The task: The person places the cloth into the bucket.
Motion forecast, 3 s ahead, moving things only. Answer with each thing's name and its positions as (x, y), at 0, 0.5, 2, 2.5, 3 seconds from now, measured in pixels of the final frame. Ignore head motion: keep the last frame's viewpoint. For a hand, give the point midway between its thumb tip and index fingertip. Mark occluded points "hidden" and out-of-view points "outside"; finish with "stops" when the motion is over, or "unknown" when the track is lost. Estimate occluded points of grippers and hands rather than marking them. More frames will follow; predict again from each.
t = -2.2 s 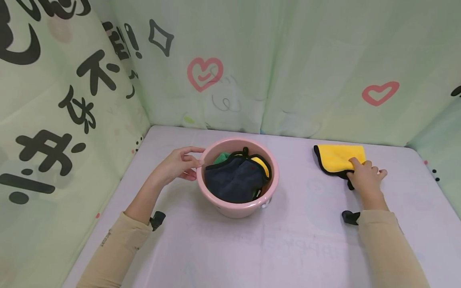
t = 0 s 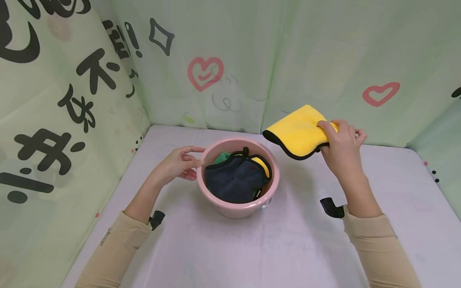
yellow cloth with black trim: (300, 132) (262, 143) (229, 166) stops
right hand: (326, 134) (287, 138) (242, 166) (240, 171) (244, 170)

